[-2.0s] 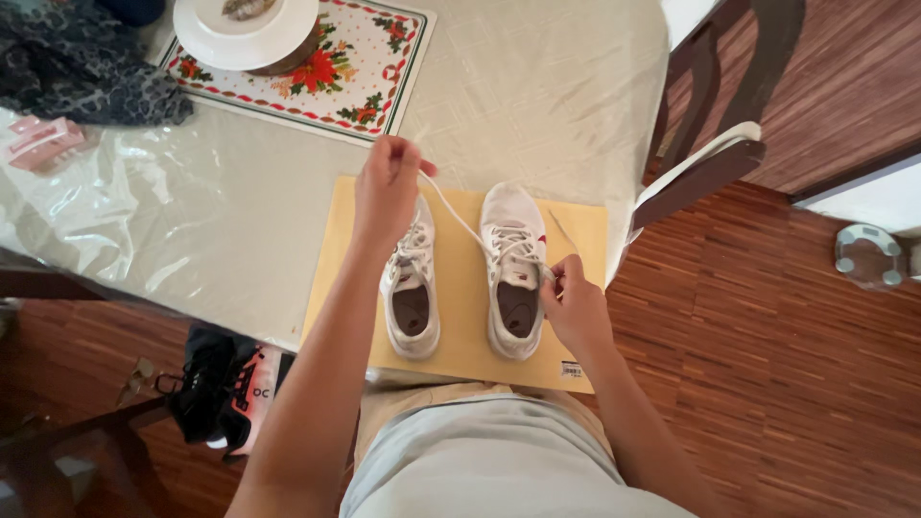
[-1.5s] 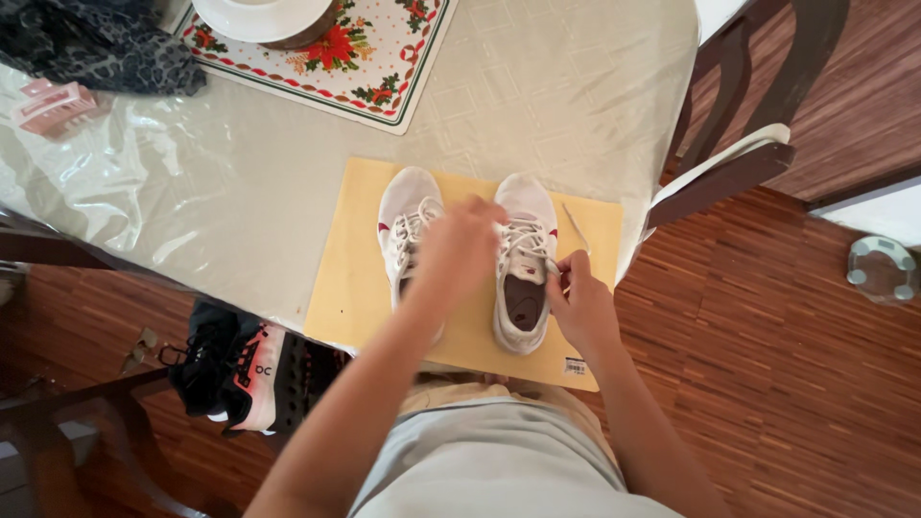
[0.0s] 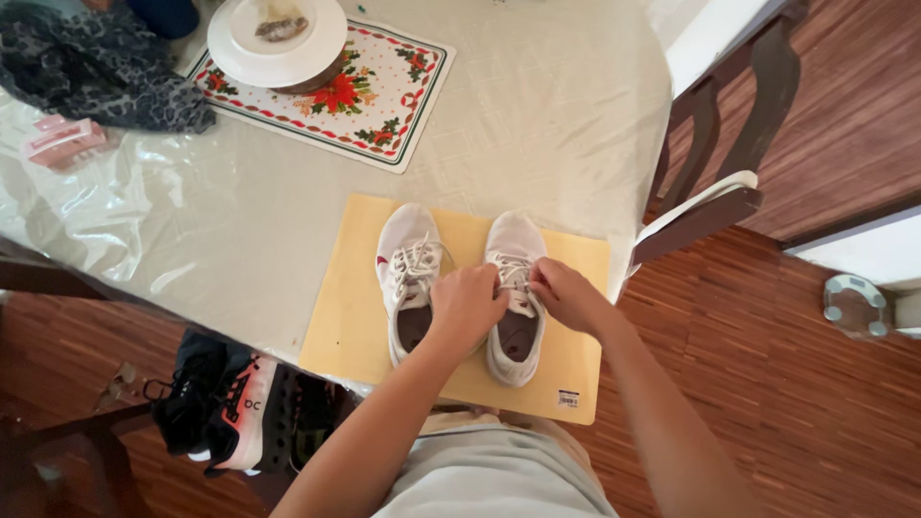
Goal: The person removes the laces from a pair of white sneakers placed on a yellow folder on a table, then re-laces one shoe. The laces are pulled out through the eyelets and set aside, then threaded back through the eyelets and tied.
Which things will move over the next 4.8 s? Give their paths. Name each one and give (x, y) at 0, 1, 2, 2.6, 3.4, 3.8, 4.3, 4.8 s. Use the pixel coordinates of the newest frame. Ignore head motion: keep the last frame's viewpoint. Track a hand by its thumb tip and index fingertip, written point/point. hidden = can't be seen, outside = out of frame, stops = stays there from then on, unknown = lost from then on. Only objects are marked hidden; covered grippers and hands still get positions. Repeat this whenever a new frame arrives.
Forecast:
white shoelace: (512, 273) (518, 271) (514, 271) (549, 272) (503, 265) (512, 270) stops
left hand: (506, 293)/(493, 288) (493, 289)/(478, 275) (491, 291)/(476, 272) (493, 291)/(477, 276) (487, 289)/(479, 291) (497, 293)/(488, 293) (490, 290)/(481, 290) (499, 293)/(484, 291)
right hand: (534, 287)/(539, 282) (553, 271)/(549, 283) (555, 266)/(554, 273) (723, 226)/(714, 219) (498, 284)/(498, 275) (509, 292)/(515, 287) (535, 281)/(541, 276) (505, 293)/(509, 283)

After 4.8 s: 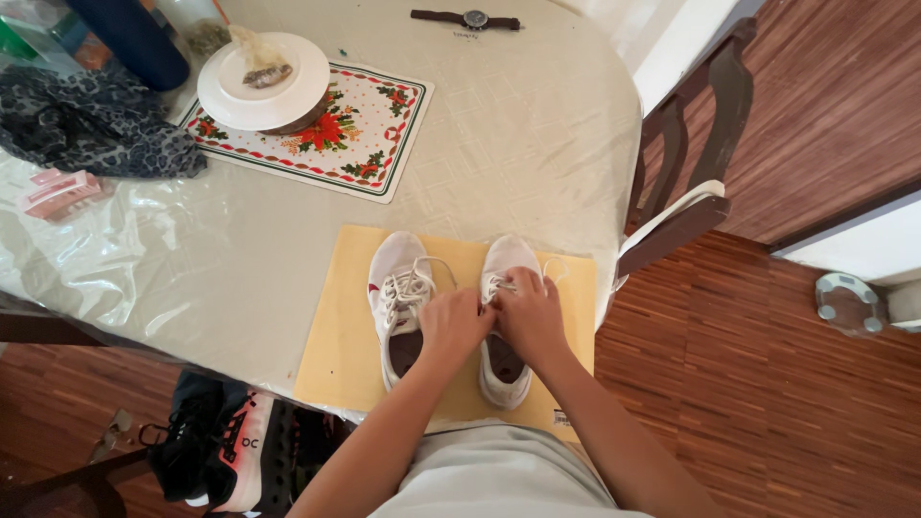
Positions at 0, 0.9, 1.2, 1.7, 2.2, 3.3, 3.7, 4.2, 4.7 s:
left hand: (489, 311)/(475, 310) (487, 306)/(475, 307) (488, 302)/(476, 303) (486, 298)/(477, 302) (477, 301)/(467, 305) (480, 297)/(471, 299) (478, 296)/(468, 302) (495, 292)/(479, 292) (473, 309)/(466, 310)
right hand: (495, 310)/(498, 300) (497, 308)/(499, 309) (534, 286)/(541, 291) (530, 287)/(535, 264) (488, 308)/(490, 307) (519, 303)/(519, 281) (487, 305)/(479, 299) (486, 317)/(485, 306) (483, 313)/(485, 307)

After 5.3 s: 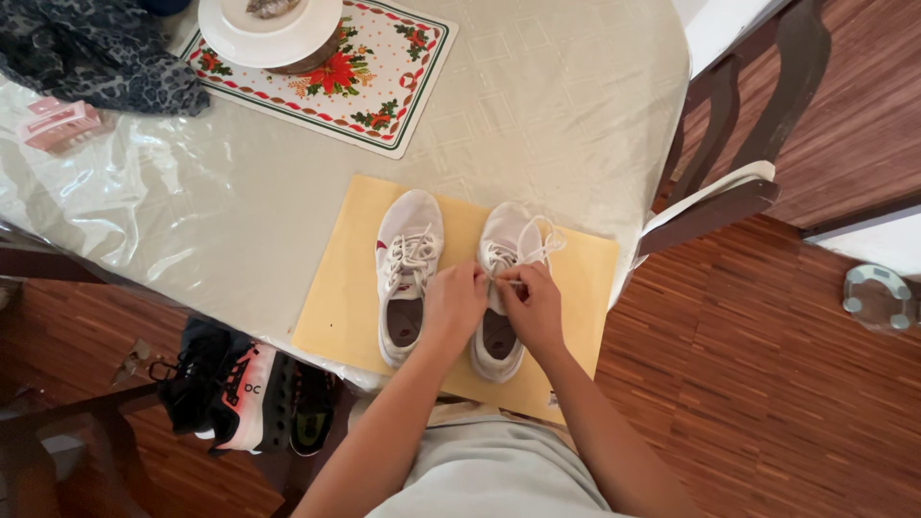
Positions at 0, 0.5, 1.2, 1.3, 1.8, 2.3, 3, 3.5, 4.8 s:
right hand: (498, 281)/(502, 277) (493, 274)/(498, 285) (497, 286)/(493, 296) (498, 287)/(495, 295) (496, 284)/(500, 294) (517, 272)/(516, 281) (498, 285)/(491, 286) (489, 294)/(506, 303) (495, 288)/(501, 292)

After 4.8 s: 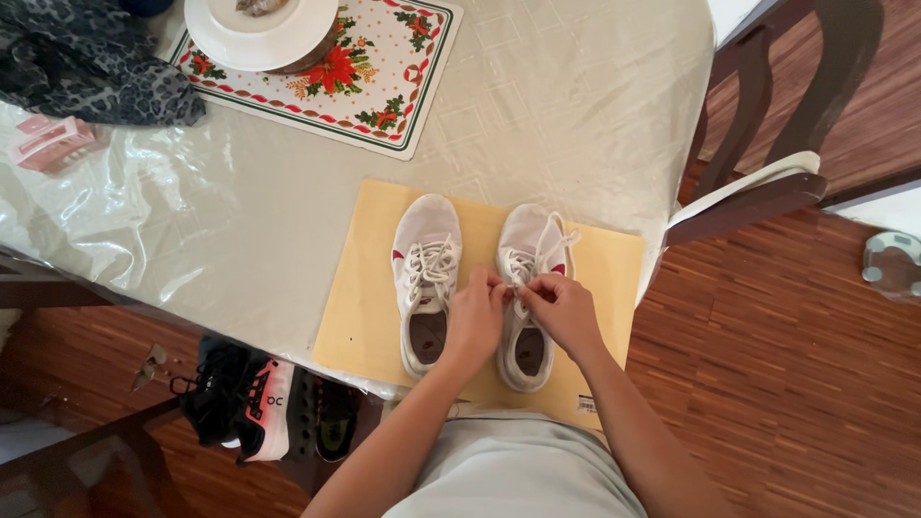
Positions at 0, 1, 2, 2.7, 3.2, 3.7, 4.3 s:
white shoelace: (530, 262) (529, 266) (525, 277) (525, 270) (532, 275) (553, 276) (546, 256)
left hand: (500, 285)/(495, 283) (506, 289)/(498, 284) (514, 302)/(505, 313) (511, 297)/(496, 291) (492, 271)/(480, 273) (548, 292)/(539, 255) (537, 275)/(526, 265)
right hand: (520, 292)/(527, 296) (534, 286)/(535, 279) (537, 268)/(538, 283) (519, 288)/(517, 280) (543, 286)/(546, 318) (557, 250)/(555, 237) (551, 309)/(563, 297)

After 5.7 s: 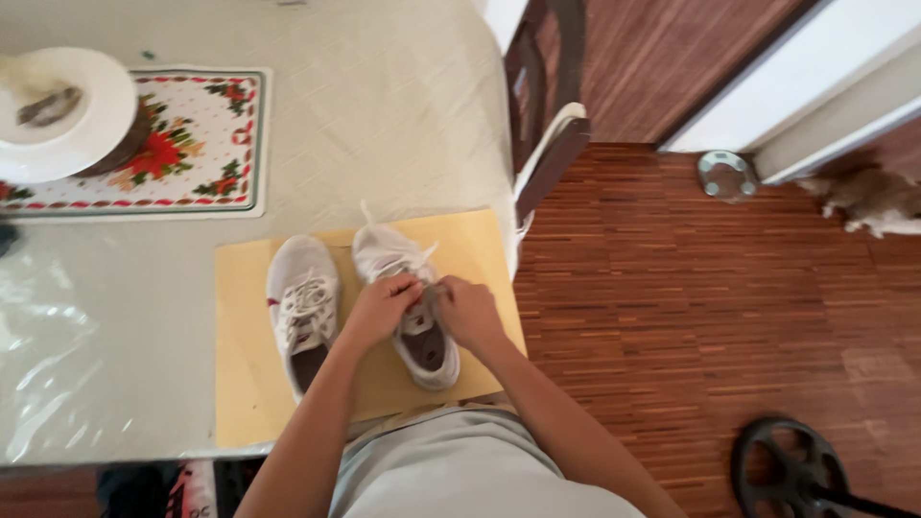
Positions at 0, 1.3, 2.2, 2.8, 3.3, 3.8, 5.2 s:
white sneaker with red logo: (407, 305) (412, 298) (384, 320) (387, 318) stops
white shoelace: (403, 262) (374, 274) (365, 280) (372, 282) (377, 283) stops
left hand: (418, 288)/(416, 298) (296, 277)/(293, 278) (394, 301)/(391, 299) (396, 306)/(395, 303) (395, 308)/(392, 294) (402, 308)/(400, 295) (396, 287)/(406, 305)
right hand: (441, 290)/(439, 288) (447, 280)/(442, 279) (403, 313)/(417, 286) (415, 293)/(413, 293) (457, 280)/(451, 283) (416, 286)/(409, 299) (398, 326)/(434, 331)

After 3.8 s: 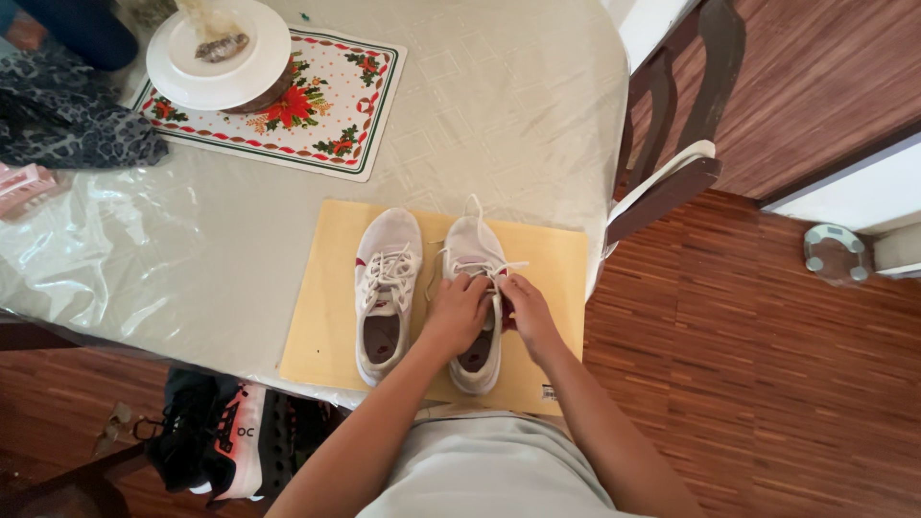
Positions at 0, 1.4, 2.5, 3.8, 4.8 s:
white shoelace: (475, 266) (478, 269) (476, 262) (481, 272) (505, 264)
left hand: (488, 297)/(489, 285) (488, 276)/(490, 296) (483, 282)/(477, 265) (493, 267)/(491, 278) (481, 287)/(476, 286)
right hand: (507, 280)/(497, 291) (483, 313)/(514, 328) (493, 285)/(507, 266) (511, 281)/(531, 265) (561, 192)/(556, 205)

